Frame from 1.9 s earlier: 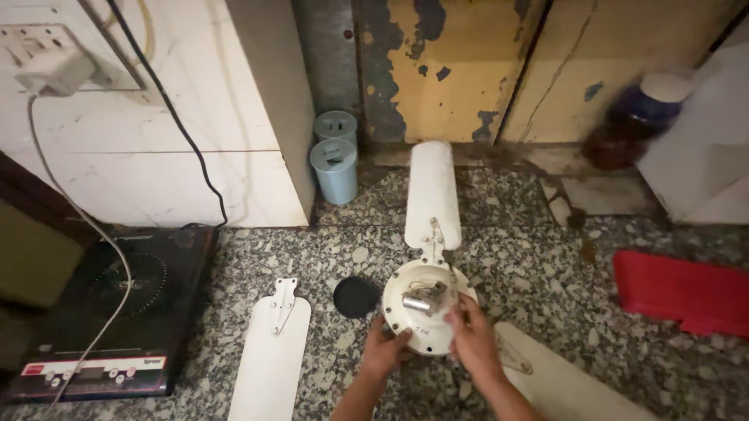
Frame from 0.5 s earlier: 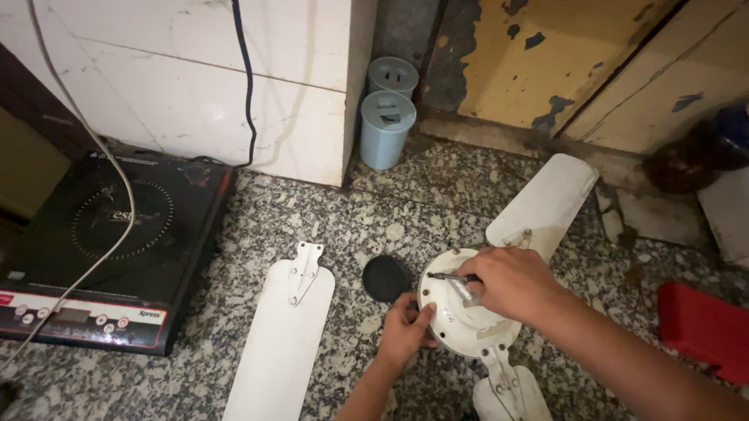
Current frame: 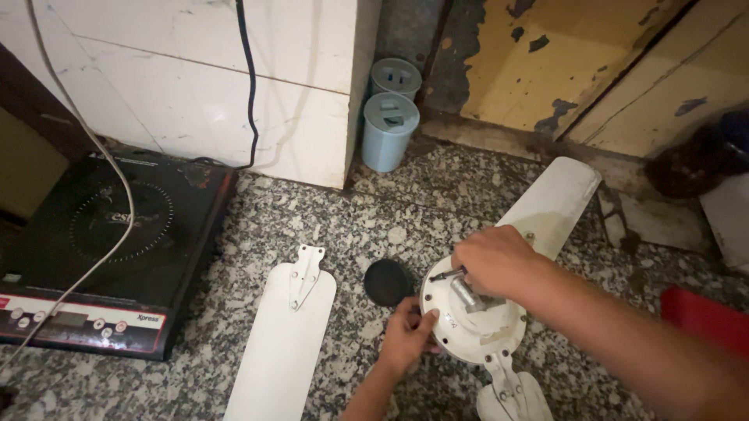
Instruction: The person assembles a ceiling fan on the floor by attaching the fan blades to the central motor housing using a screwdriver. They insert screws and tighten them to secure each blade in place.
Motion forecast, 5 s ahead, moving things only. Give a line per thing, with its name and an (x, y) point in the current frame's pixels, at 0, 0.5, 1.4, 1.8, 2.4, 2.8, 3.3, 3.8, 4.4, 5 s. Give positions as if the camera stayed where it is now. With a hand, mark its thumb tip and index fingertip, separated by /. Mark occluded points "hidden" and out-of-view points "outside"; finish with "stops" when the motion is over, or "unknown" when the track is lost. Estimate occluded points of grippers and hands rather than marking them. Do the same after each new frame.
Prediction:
black-handled screwdriver: (454, 272) (445, 274) (445, 272) (452, 279) (447, 284) (443, 279) (441, 281) (443, 280) (441, 282) (454, 279)
right hand: (478, 277)/(466, 274) (459, 273)/(464, 271) (467, 278)/(468, 282) (467, 290)/(471, 284) (467, 292)/(473, 286) (461, 288)/(470, 282) (469, 292)/(470, 282) (466, 292)/(456, 285) (471, 290)/(475, 286) (466, 286)/(465, 258)

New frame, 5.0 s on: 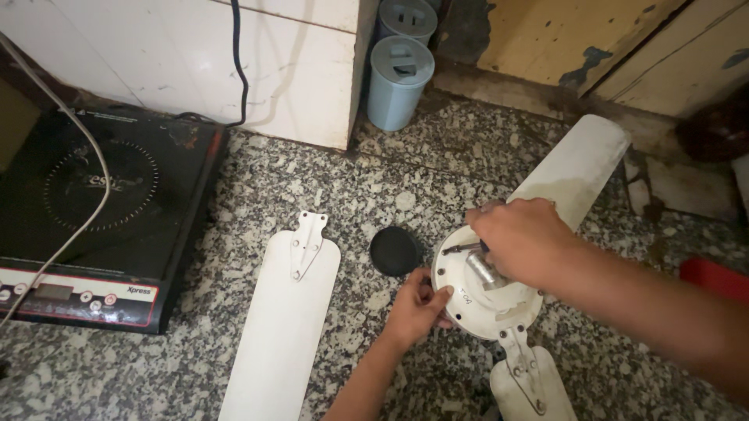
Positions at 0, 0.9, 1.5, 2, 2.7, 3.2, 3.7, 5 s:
white ceiling fan motor with two blades attached: (486, 284) (485, 284) (485, 284) (483, 284) (484, 284) (485, 284) (485, 283) (480, 264)
black-handled screwdriver: (467, 247) (453, 250) (466, 247) (455, 250) (467, 247) (456, 249) (461, 248) (474, 275)
left hand: (449, 290)/(442, 279) (446, 289)/(439, 275) (447, 289)/(439, 277) (446, 289)/(438, 275) (446, 289)/(439, 277) (447, 289)/(439, 277) (447, 289)/(439, 277) (413, 267)/(426, 245)
right hand: (481, 255)/(480, 224) (475, 252)/(493, 239) (475, 258)/(477, 230) (476, 253)/(492, 238) (476, 253)/(483, 235) (473, 250)/(493, 242) (479, 253)/(489, 239) (467, 285)/(474, 268)

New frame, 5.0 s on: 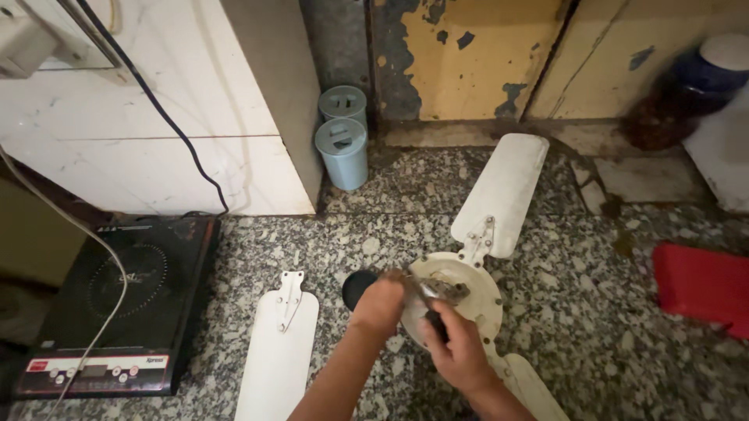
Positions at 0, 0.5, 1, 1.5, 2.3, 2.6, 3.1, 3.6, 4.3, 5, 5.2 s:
black-handled screwdriver: (431, 313) (476, 277) (482, 282) (476, 281) stops
left hand: (390, 313)/(399, 290) (392, 302)/(401, 292) (404, 296)/(400, 282) (399, 290)/(399, 283) (396, 294)/(396, 286) (397, 297)/(400, 283) (397, 293)/(401, 282) (399, 300)/(406, 284) (405, 297)/(409, 288) (406, 292)/(399, 291) (393, 302)/(404, 288)
right hand: (425, 323)/(431, 306) (448, 292)/(469, 277) (451, 291)/(471, 286) (449, 288)/(468, 288) stops

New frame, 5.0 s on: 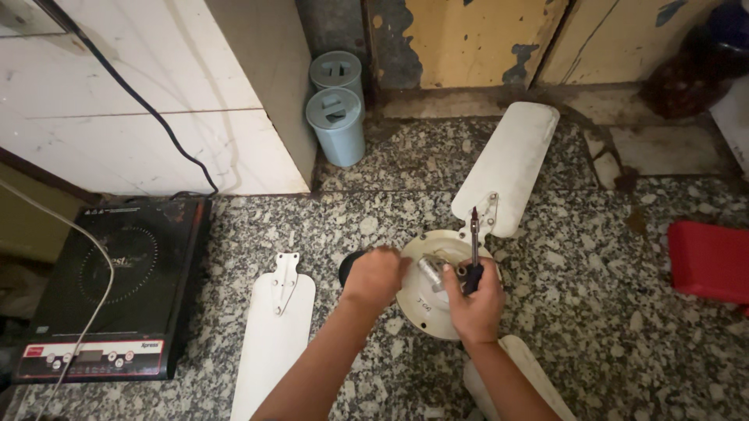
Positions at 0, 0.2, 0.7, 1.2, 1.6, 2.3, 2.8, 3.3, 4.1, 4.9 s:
left hand: (403, 269)/(396, 268) (389, 280)/(401, 266) (394, 272)/(394, 266) (393, 282)/(405, 262) (396, 270)/(396, 265) (396, 271)/(397, 262) (397, 272)/(396, 272) (393, 271)/(393, 265) (389, 284)/(399, 261) (393, 274)/(396, 268)

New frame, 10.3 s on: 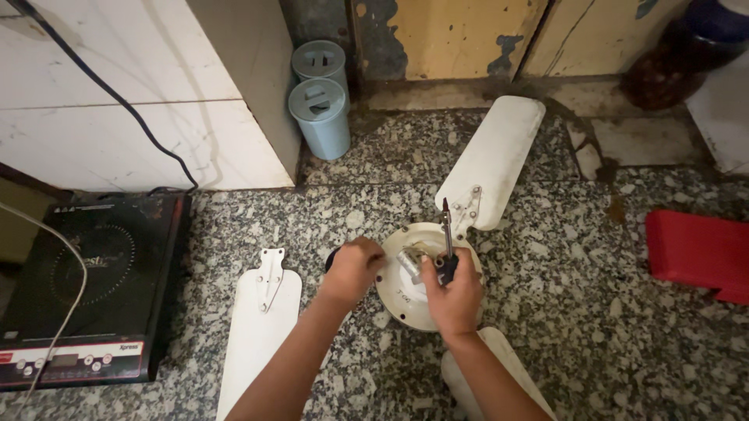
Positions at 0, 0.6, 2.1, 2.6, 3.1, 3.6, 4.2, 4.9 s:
black-handled screwdriver: (449, 254) (449, 253) (430, 303) (392, 283) (389, 279) (382, 279) (365, 274) (369, 277)
left hand: (384, 262)/(382, 254) (377, 255)/(372, 252) (384, 281)/(389, 277) (387, 285)/(389, 277) (386, 286)/(386, 282) stops
right hand: (426, 259)/(445, 255) (425, 258)/(445, 254) (433, 315)/(428, 293) (395, 296)/(392, 278) (394, 294)/(394, 282) (389, 289)/(388, 276) (387, 276)/(386, 271) (381, 284)/(383, 271)

